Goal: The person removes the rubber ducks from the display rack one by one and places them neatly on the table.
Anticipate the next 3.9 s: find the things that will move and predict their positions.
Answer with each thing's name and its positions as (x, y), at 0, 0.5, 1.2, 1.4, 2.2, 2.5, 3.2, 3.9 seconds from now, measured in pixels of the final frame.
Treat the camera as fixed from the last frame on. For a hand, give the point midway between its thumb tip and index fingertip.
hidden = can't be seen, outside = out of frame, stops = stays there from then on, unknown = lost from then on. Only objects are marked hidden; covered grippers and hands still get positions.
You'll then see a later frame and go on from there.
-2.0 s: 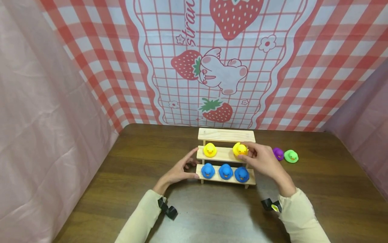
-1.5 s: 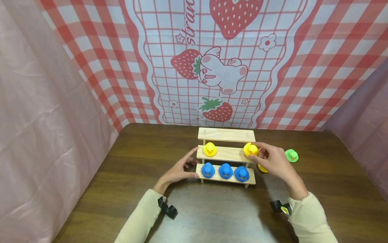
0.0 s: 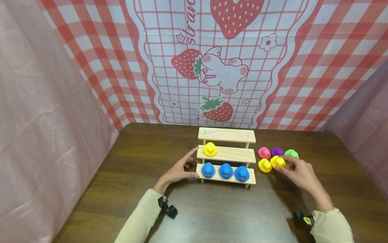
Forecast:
right hand: (281, 162) (281, 165) (282, 166) (282, 165) (260, 147) (244, 144) (220, 143) (212, 147)

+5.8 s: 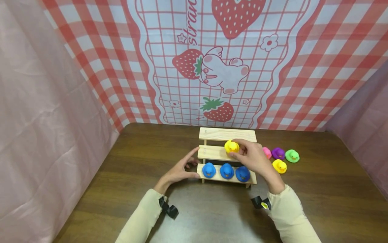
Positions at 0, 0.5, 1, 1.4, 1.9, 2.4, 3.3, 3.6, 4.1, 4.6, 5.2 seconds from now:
yellow rubber duck: (232, 147) (250, 148) (266, 149) (279, 151) (291, 156) (296, 163) (294, 167) stops
right hand: (234, 148) (252, 149) (268, 149) (281, 151) (293, 156) (297, 163) (298, 166) (298, 166) (297, 159) (287, 157) (268, 162)

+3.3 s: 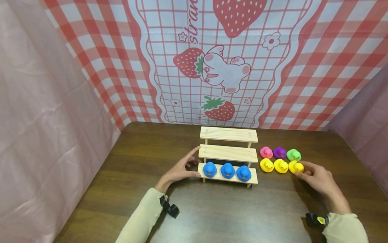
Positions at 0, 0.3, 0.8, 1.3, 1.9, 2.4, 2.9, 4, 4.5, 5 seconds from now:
blue rubber duck: (244, 173) (244, 173) (244, 173) (244, 173) (244, 173) (244, 173) (244, 173) (244, 173) (253, 170) (266, 169)
right hand: (299, 166) (300, 166) (299, 159) (288, 156) (269, 162) (254, 166) (245, 171) (246, 172) (255, 171) (268, 170)

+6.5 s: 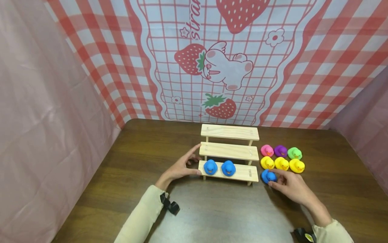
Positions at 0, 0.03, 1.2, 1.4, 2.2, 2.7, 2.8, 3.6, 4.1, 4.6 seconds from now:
blue rubber duck: (229, 168) (229, 168) (229, 168) (229, 168) (229, 168) (229, 168) (229, 168) (228, 168) (230, 168) (237, 166)
right hand: (271, 176) (271, 176) (271, 164) (267, 162) (244, 160) (234, 163) (232, 165) (230, 169) (231, 169) (239, 166)

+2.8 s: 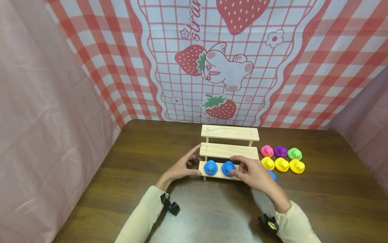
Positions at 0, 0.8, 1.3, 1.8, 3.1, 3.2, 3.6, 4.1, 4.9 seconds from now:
blue rubber duck: (229, 169) (229, 168) (230, 168) (238, 166) (272, 166) (275, 166) (281, 170) (286, 175) (285, 178)
right hand: (233, 165) (230, 170) (232, 169) (240, 167) (274, 166) (276, 167) (284, 172) (288, 177) (287, 179)

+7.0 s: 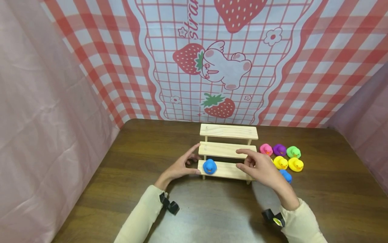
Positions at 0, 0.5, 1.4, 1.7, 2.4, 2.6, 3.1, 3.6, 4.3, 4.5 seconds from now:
blue rubber duck: (210, 166) (210, 166) (209, 167) (209, 167) (211, 167) (214, 167) (225, 167) (236, 165) (255, 165) (261, 166)
right hand: (239, 159) (225, 159) (211, 166) (211, 166) (213, 167) (216, 168) (227, 167) (238, 166) (258, 166) (264, 166)

